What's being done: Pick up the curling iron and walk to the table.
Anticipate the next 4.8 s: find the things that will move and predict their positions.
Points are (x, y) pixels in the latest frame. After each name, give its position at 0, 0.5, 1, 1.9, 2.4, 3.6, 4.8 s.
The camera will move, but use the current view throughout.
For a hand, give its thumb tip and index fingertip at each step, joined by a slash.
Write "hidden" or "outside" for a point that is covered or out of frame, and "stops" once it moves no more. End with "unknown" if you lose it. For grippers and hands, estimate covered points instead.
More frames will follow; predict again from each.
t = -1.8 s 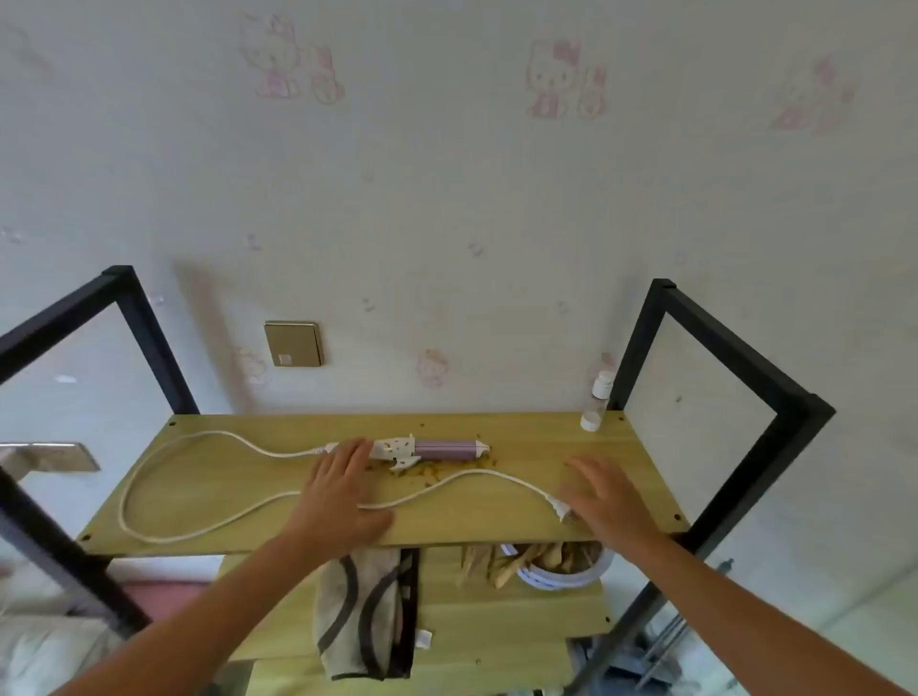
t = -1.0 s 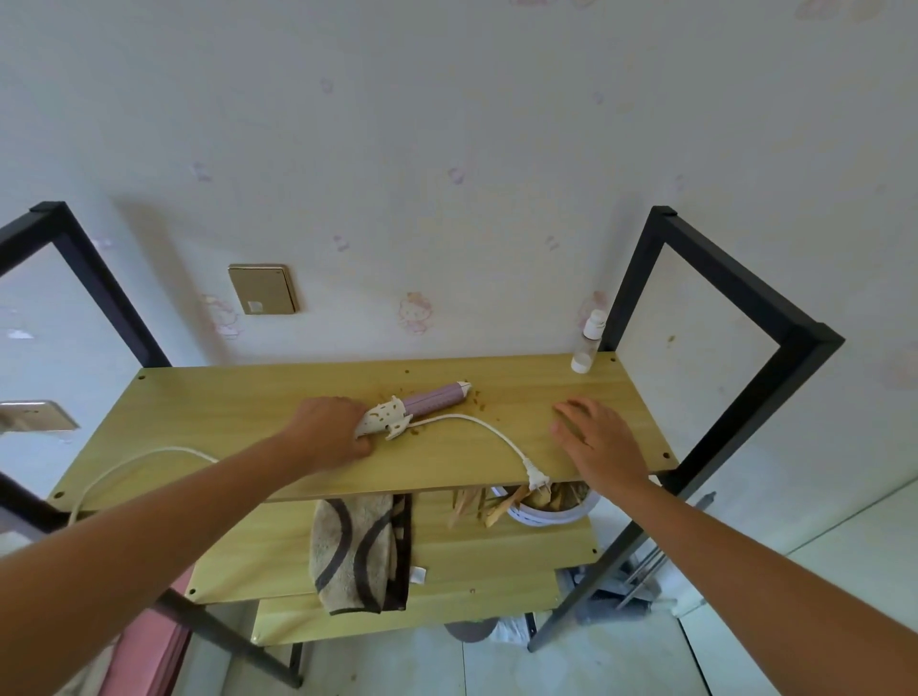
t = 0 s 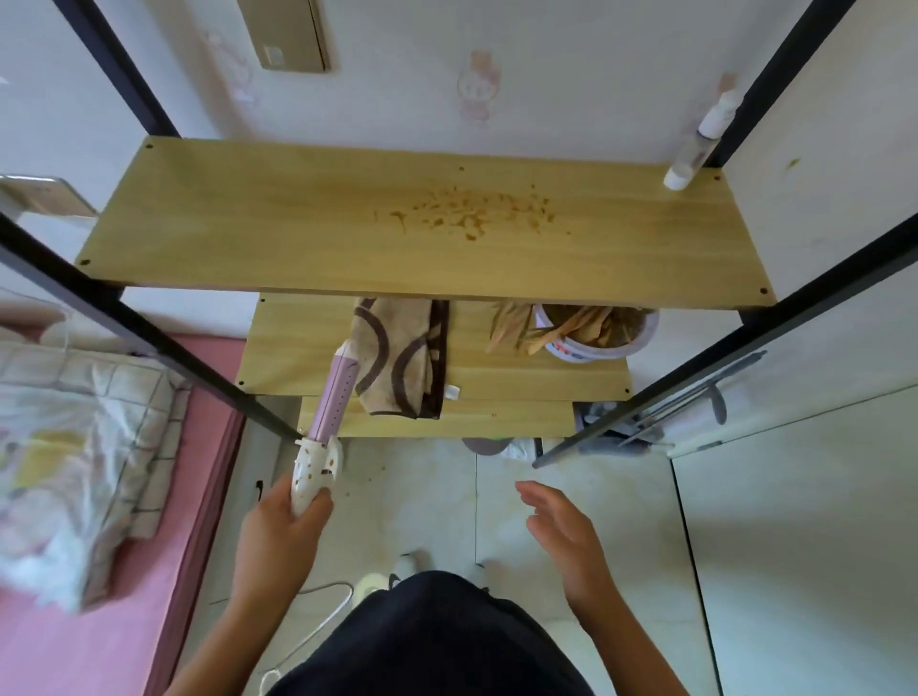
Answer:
white and purple curling iron: (317, 451) (290, 480) (258, 583) outside hidden hidden hidden
left hand: (322, 495)/(310, 518) (302, 524)/(286, 544) (300, 615)/(297, 636) outside outside unknown
right hand: (527, 519)/(512, 486) (489, 511)/(482, 481) (445, 481)/(424, 470) outside outside unknown

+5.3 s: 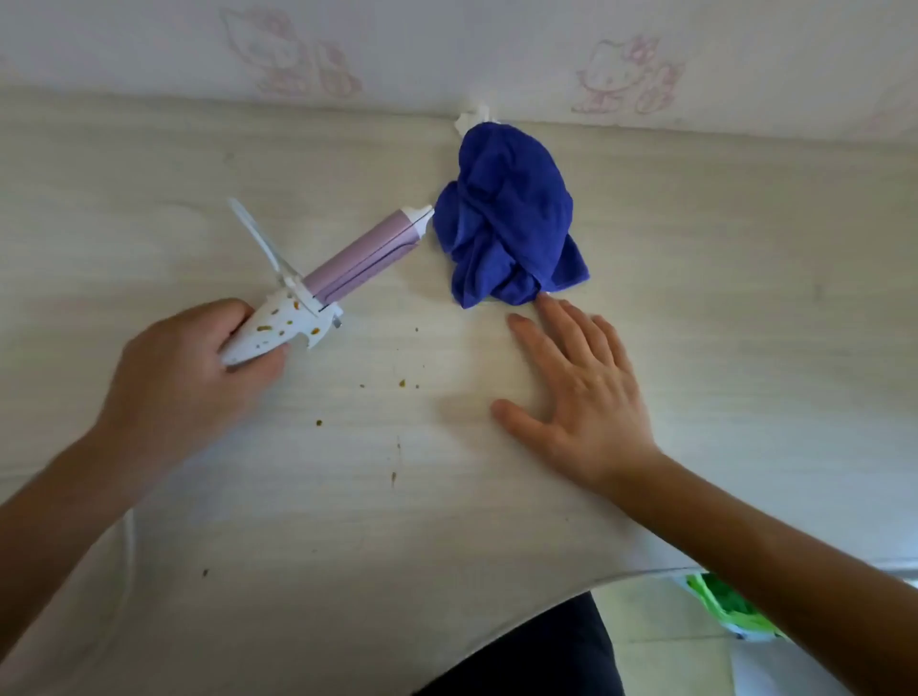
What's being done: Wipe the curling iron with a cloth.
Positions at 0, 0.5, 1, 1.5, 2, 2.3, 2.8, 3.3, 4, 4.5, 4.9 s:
white and purple curling iron: (296, 304) (290, 337) (246, 379) (266, 365) (240, 339) (203, 315) (187, 272) (247, 196) (191, 151) (220, 190) (175, 171)
dark blue cloth: (508, 218) (508, 218) (508, 218) (499, 212) (512, 222) (537, 239) (460, 404) (394, 369) (361, 327) (376, 337) (375, 356)
left hand: (283, 349)/(241, 352) (257, 384)/(246, 327) (203, 415)/(181, 396) (207, 414)/(179, 416) (191, 418)/(173, 399) (183, 407)/(169, 396) (180, 392)/(218, 355) (232, 290)/(260, 269) (205, 250)/(248, 237) (227, 263)/(256, 265) (187, 255)/(229, 264)
right hand: (499, 399)/(520, 322) (514, 381)/(528, 336) (496, 306)/(489, 271) (487, 192)/(539, 175) (579, 136)/(559, 144) (634, 151)/(614, 154) (509, 178)/(490, 245) (331, 224)/(301, 166) (301, 195)/(243, 141) (286, 177)/(226, 131) (271, 218)/(200, 187)

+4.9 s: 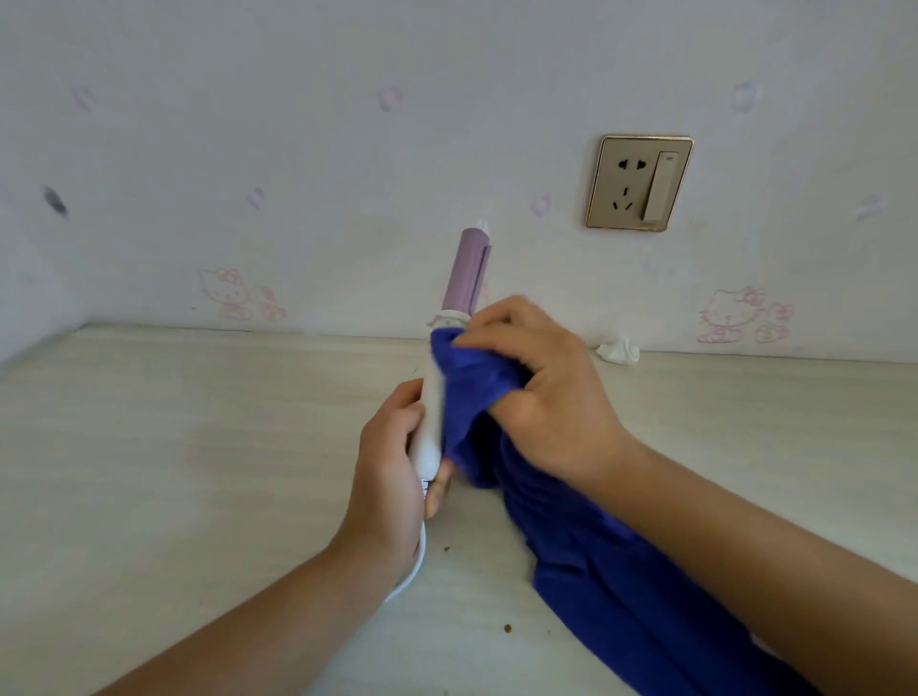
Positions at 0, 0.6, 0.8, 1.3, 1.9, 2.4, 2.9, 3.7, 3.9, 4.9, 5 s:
white and purple curling iron: (443, 336) (458, 355) (449, 343) (449, 342) (446, 331) (467, 343) (469, 346) (468, 342) (477, 349) (484, 350) (473, 358)
dark blue cloth: (574, 538) (576, 520) (579, 568) (587, 575) (585, 539) (583, 514) (585, 513) (598, 579) (590, 517) stops
left hand: (422, 406)/(459, 413) (430, 413)/(459, 420) (416, 402)/(450, 421) (414, 408)/(448, 427) (419, 419)/(454, 432) (455, 417)/(466, 383) (423, 399)/(462, 372) (419, 404)/(450, 371) (434, 412)/(474, 373) (456, 414)/(489, 380) (464, 420)/(491, 408)
right hand: (491, 383)/(453, 350) (513, 367)/(480, 333) (462, 448)/(420, 423) (468, 452)/(414, 429) (508, 394)/(461, 362) (537, 363)/(492, 329) (535, 363)/(493, 325) (469, 444)/(426, 417) (535, 354)/(503, 322) (536, 353)/(504, 322) (524, 377)/(486, 343)

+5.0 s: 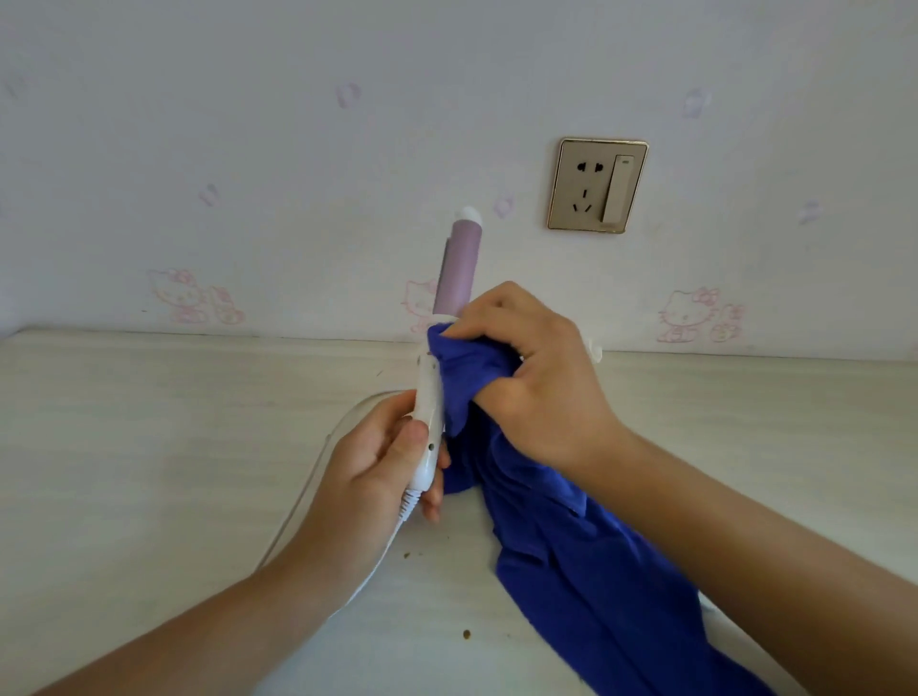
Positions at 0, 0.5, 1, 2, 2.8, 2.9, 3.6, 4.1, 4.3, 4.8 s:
white and purple curling iron: (432, 359) (433, 367) (424, 354) (427, 350) (443, 337) (421, 360) (437, 361) (419, 340) stops
dark blue cloth: (552, 519) (552, 524) (548, 522) (546, 534) (547, 579) (539, 537) (556, 522) (554, 547) (556, 558) (548, 580)
left hand: (423, 422)/(451, 410) (430, 450)/(434, 431) (393, 409)/(415, 440) (385, 433)/(438, 389) (379, 382)/(390, 426) (387, 382)/(404, 429) (442, 420)/(460, 396) (394, 383)/(431, 436) (401, 391)/(448, 402) (395, 389)/(417, 387)
right hand: (483, 377)/(444, 343) (483, 373)/(446, 342) (482, 364)/(445, 329) (481, 371)/(448, 335) (431, 446)/(388, 410) (472, 384)/(433, 348) (486, 372)/(453, 337) (457, 403)/(420, 367) (449, 417)/(405, 380) (429, 451)/(385, 423)

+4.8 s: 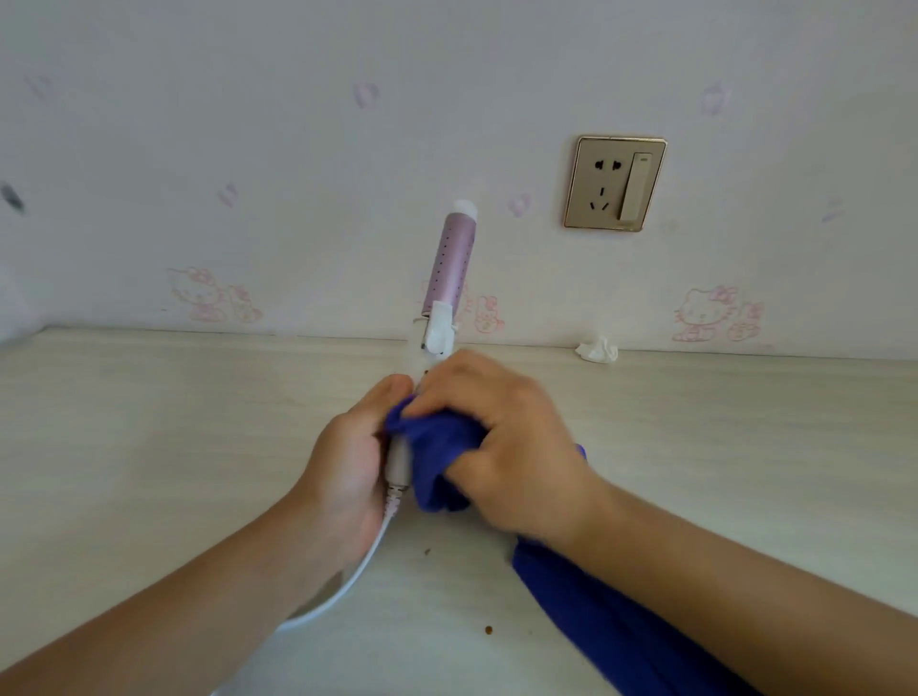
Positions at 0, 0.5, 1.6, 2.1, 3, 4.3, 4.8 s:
white and purple curling iron: (433, 339) (446, 336) (477, 391) (476, 394) (482, 393) (443, 377) (446, 376)
dark blue cloth: (571, 577) (566, 527) (604, 475) (607, 489) (603, 477) (596, 521) (595, 516)
left hand: (415, 386)/(436, 385) (418, 389)/(442, 413) (441, 397)/(488, 437) (456, 418)/(464, 452) (461, 414)/(466, 452) (463, 402)/(430, 431) (444, 406)/(440, 401)
right hand: (450, 448)/(407, 419) (509, 376)/(469, 339) (579, 298)/(551, 258) (555, 322)/(521, 291) (579, 306)/(538, 263) (495, 376)/(447, 348) (498, 373)/(455, 340)

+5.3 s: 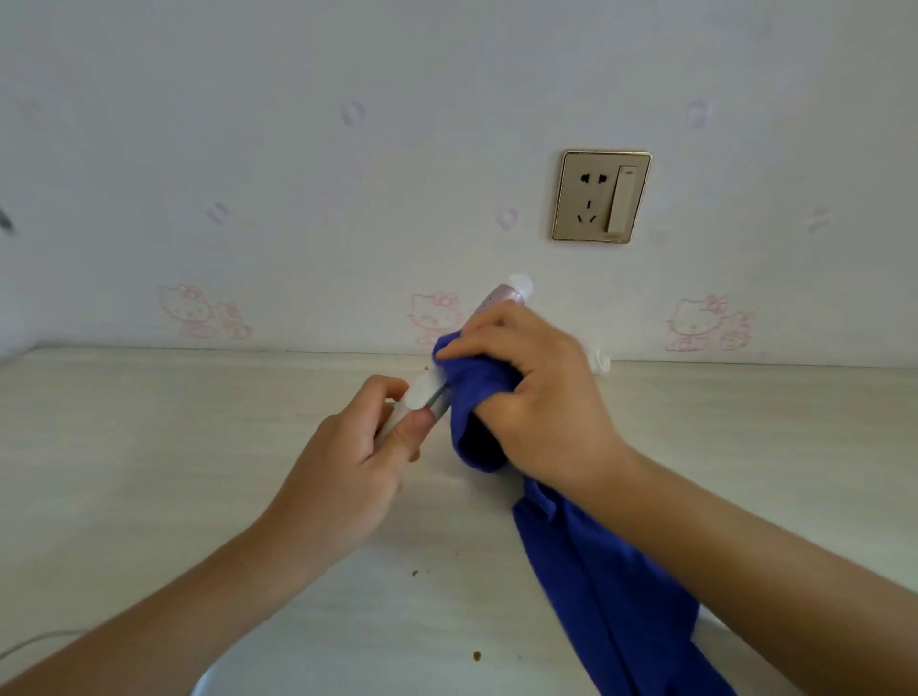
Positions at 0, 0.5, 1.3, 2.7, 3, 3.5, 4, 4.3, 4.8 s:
white and purple curling iron: (430, 386) (434, 384) (436, 374) (434, 395) (435, 404) (440, 399) (429, 423) stops
dark blue cloth: (581, 538) (580, 520) (583, 523) (582, 507) (581, 508) (582, 505) (582, 489) stops
left hand: (426, 406)/(423, 404) (444, 427)/(417, 417) (437, 414)/(410, 423) (430, 400)/(415, 428) (408, 391)/(431, 443) (431, 406)/(423, 445) (409, 424)/(442, 453) (420, 431)/(441, 463) (406, 425)/(444, 451)
right hand: (492, 390)/(443, 354) (510, 371)/(465, 330) (503, 364)/(463, 336) (528, 353)/(486, 313) (530, 353)/(486, 311) (530, 356)/(487, 308) (535, 325)/(514, 288) (533, 347)/(496, 303) (526, 354)/(484, 282)

